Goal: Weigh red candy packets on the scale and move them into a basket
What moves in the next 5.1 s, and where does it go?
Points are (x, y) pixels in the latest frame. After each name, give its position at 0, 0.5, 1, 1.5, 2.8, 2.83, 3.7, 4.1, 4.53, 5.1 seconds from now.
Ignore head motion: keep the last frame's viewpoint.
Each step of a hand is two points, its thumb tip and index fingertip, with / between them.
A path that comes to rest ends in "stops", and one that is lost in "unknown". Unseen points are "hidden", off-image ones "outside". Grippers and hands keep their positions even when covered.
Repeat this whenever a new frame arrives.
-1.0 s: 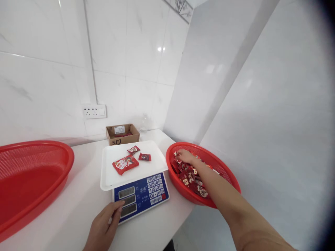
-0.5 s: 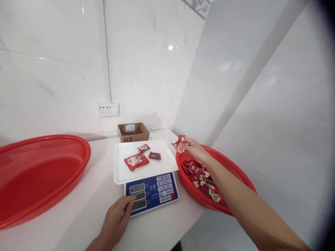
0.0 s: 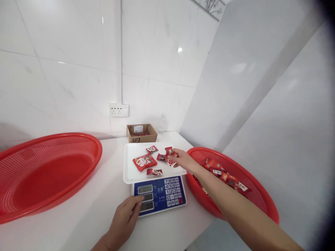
handful of red candy packets: (171, 156) (170, 166) (164, 162) (157, 168) (155, 171) (155, 171) (159, 161) (157, 164) (160, 163) (163, 163)
small dark red candy packet: (161, 158) (161, 158) (161, 158) (163, 157) hidden hidden hidden hidden (172, 158) (171, 164)
right hand: (167, 157)/(167, 157) (168, 166)/(169, 166) (166, 158)/(163, 152) (166, 160)/(161, 152) (156, 166)/(153, 163) (155, 169)/(153, 165) (160, 168)/(157, 163) (149, 157)/(148, 149) (145, 167)/(142, 159) (172, 162)/(166, 156)

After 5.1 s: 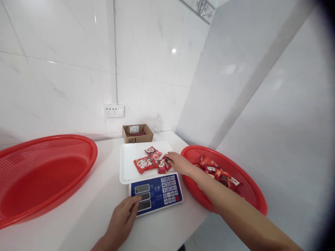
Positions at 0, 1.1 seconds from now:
left hand: (137, 205)/(142, 200) (118, 188)/(116, 182)
right hand: (168, 161)/(162, 155) (179, 232)/(174, 231)

